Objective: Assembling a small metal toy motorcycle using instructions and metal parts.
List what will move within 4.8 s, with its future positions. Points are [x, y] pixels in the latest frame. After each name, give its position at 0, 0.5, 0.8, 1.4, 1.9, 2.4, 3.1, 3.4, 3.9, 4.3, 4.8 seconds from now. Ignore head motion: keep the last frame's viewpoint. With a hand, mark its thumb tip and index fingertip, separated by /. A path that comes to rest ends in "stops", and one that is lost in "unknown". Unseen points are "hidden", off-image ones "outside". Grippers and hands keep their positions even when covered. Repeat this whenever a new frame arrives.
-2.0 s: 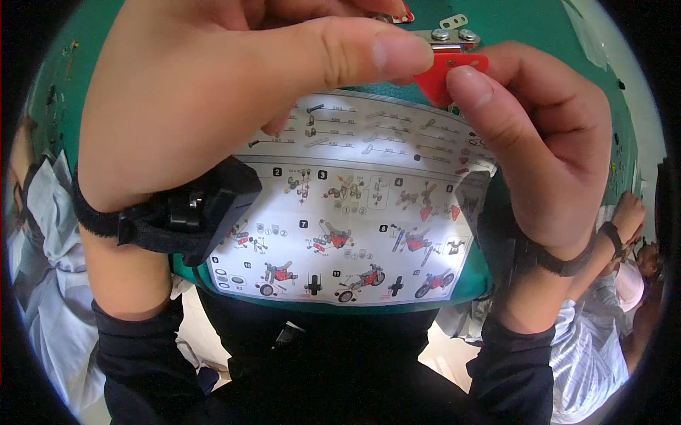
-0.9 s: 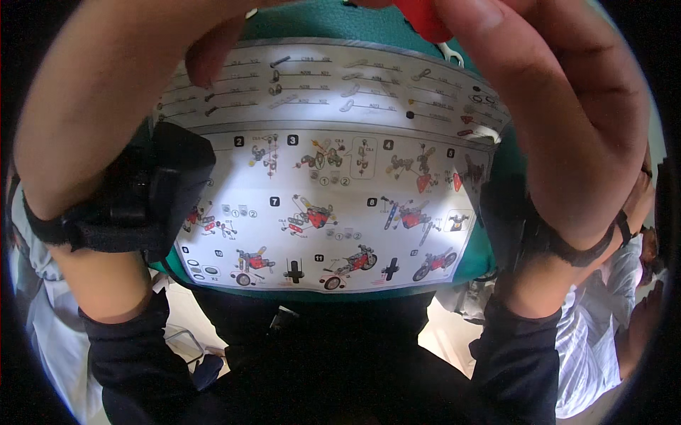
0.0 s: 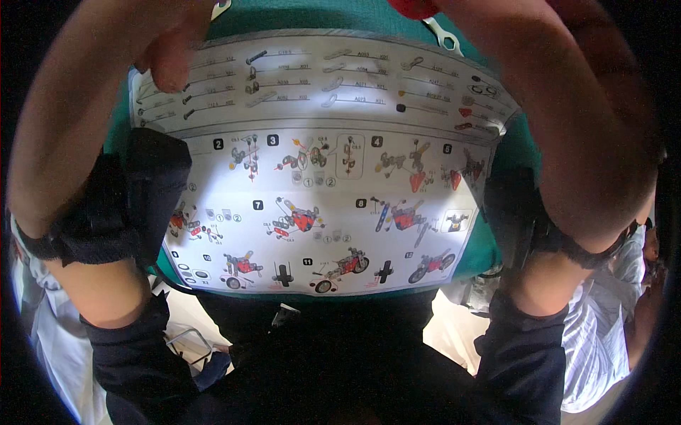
red triangular plate: [413, 7] [401, 5] [397, 1] outside [429, 6] [436, 8] [430, 7] [464, 13] [456, 6] [451, 17] [441, 24]
left hand: [591, 71]/outside [558, 43]/outside [527, 22]/outside outside unknown
right hand: [469, 57]/[452, 60] [491, 60]/[473, 62] [493, 75]/[473, 76] [453, 10]/[451, 39] [461, 22]/[452, 45] [462, 23]/[460, 45] [480, 1]/[466, 22] [461, 31]/[460, 39] [480, 24]/[465, 24] [475, 41]/[463, 34] [457, 56]/[447, 63]

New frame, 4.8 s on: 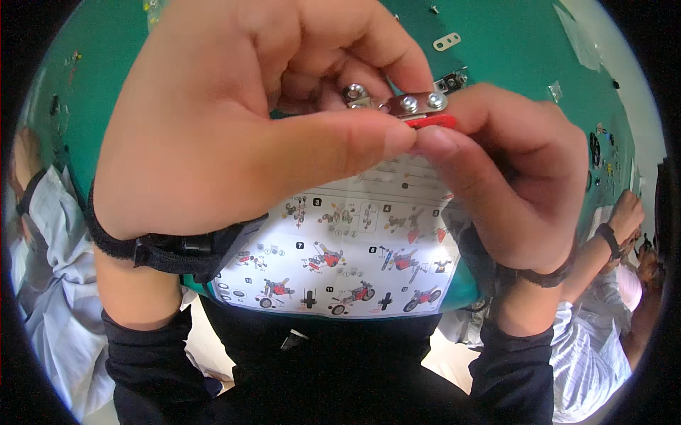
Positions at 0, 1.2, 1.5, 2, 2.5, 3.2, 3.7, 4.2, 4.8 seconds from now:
red triangular plate: [428, 123] outside outside [414, 42] [425, 95] [426, 97] [413, 109] [417, 117] [409, 124]
metal bracket assembly with screws: [410, 104] outside outside [392, 11] [410, 69] [406, 76] [401, 82] hidden hidden
small silver screw: [434, 10] hidden hidden hidden hidden [437, 97] [433, 106] hidden hidden
right hand: [437, 148]/[430, 152] [449, 2]/outside [456, 15]/[450, 1] [540, 54]/[498, 23] [495, 102]/[464, 82] [449, 111]/[448, 87] [424, 138]/[424, 108] [431, 151]/[433, 123] [424, 146]/[428, 121]

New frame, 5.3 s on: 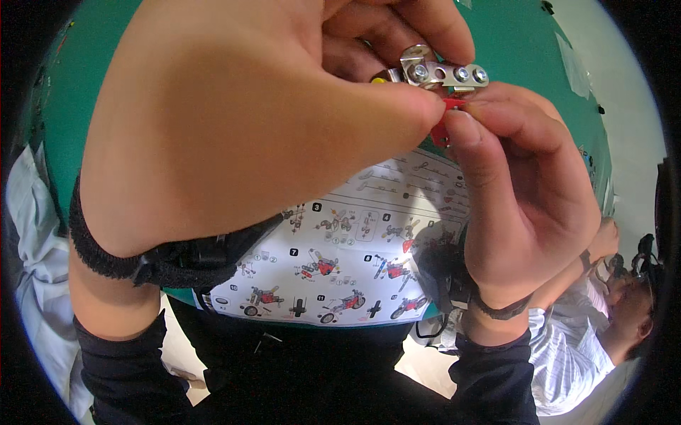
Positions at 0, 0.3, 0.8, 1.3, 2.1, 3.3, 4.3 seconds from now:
red triangular plate: [446, 114] [445, 143] [475, 128] [472, 130] [452, 129] [427, 160] [448, 166]
metal bracket assembly with screws: hidden hidden hidden hidden [458, 103] [421, 143] [462, 153]
right hand: [463, 130]/[474, 113] [463, 134]/[484, 118] [489, 143]/[521, 114] [485, 147]/[536, 131] [473, 140]/[527, 133] [444, 177]/[497, 146] [469, 215]/[487, 219]

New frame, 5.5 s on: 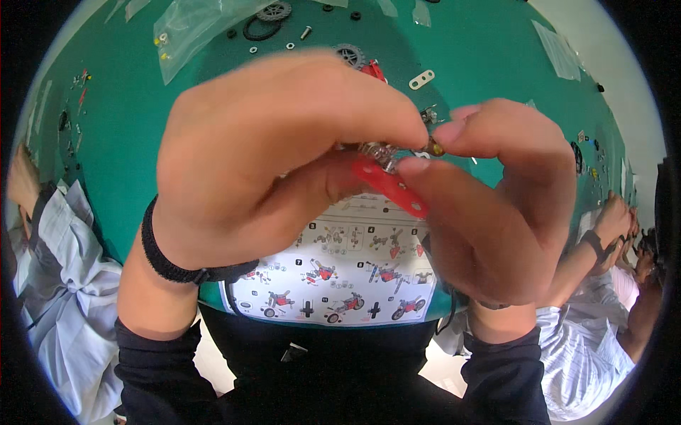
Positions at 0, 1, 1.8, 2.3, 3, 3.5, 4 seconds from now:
red triangular plate: [390, 187] [378, 198] [385, 191] [386, 193] [408, 206] [406, 202] [397, 212]
metal bracket assembly with screws: [383, 154] [377, 163] [377, 153] [385, 158] [429, 158] [433, 146] [430, 158]
left hand: [349, 165]/[391, 137] [355, 194]/[397, 151] [368, 212]/[390, 139] [306, 148]/[333, 137] [335, 207]/[335, 173] [337, 204]/[313, 168] [324, 196]/[307, 174]
right hand: [417, 189]/[412, 176] [403, 189]/[401, 173] [411, 175]/[410, 169] [408, 172]/[405, 163] [412, 177]/[417, 173] [431, 175]/[427, 165] [399, 187]/[395, 170]

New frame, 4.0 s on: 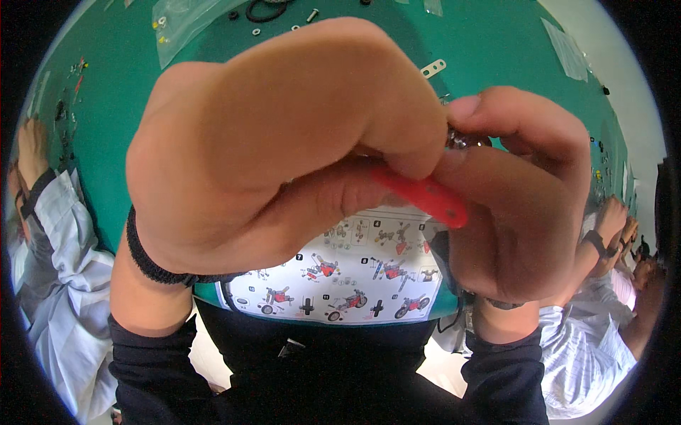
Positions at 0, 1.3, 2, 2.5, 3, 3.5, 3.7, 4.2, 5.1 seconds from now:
red triangular plate: [425, 195] [452, 173] outside outside [369, 32] [409, 148] [411, 193] [416, 206] [417, 194]
metal bracket assembly with screws: [460, 139] [474, 118] [396, 9] outside outside [459, 79] [457, 122] [451, 131] [455, 138]
small silver nut: hidden hidden [340, 110] hidden hidden hidden [445, 157] [441, 163] [436, 171]
left hand: [343, 178]/[329, 150] [408, 177]/[407, 134] [202, 3]/outside outside [279, 56]/outside [370, 138]/[348, 105] [373, 169]/[367, 153] [364, 163]/[371, 159] [407, 193]/[392, 145]
right hand: [422, 171]/[424, 149] [475, 167]/[507, 120] [533, 88]/[531, 48] [381, 79]/[373, 71] [385, 78]/[376, 65] [517, 155]/[531, 148] [459, 163]/[482, 150] [438, 185]/[462, 154] [441, 185]/[460, 150]

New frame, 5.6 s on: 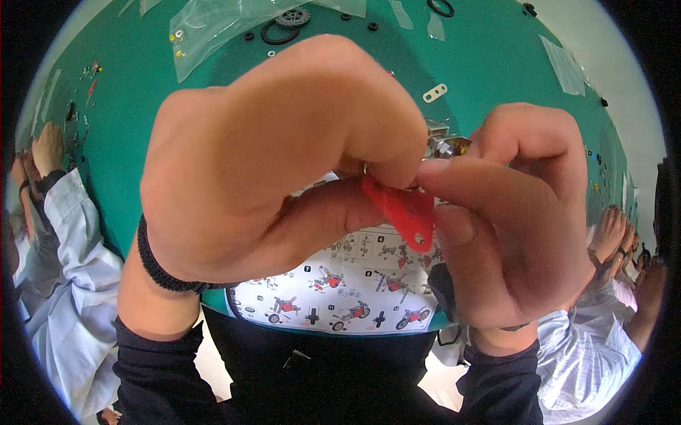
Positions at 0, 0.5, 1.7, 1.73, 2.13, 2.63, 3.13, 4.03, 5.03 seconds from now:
red triangular plate: [404, 211] [405, 205] [420, 194] [418, 194] [424, 206] [424, 217] [468, 227] [437, 219] [437, 197]
metal bracket assembly with screws: [445, 148] [445, 133] [429, 121] [426, 121] [419, 120] [423, 125] [426, 130] [476, 172] [432, 166]
left hand: [378, 208]/[366, 168] [336, 197]/[306, 158] [357, 195]/[334, 169] [356, 196]/[329, 171] [352, 205]/[336, 176] [343, 233]/[374, 194] [346, 234]/[370, 189] [338, 194]/[376, 157] [302, 159]/[373, 126]
right hand: [448, 206]/[444, 168] [446, 216]/[444, 156] [417, 242]/[433, 159] [417, 240]/[433, 159] [415, 229]/[433, 162] [420, 233]/[437, 165] [433, 220]/[442, 167] [424, 227]/[446, 174] [433, 188]/[462, 151]

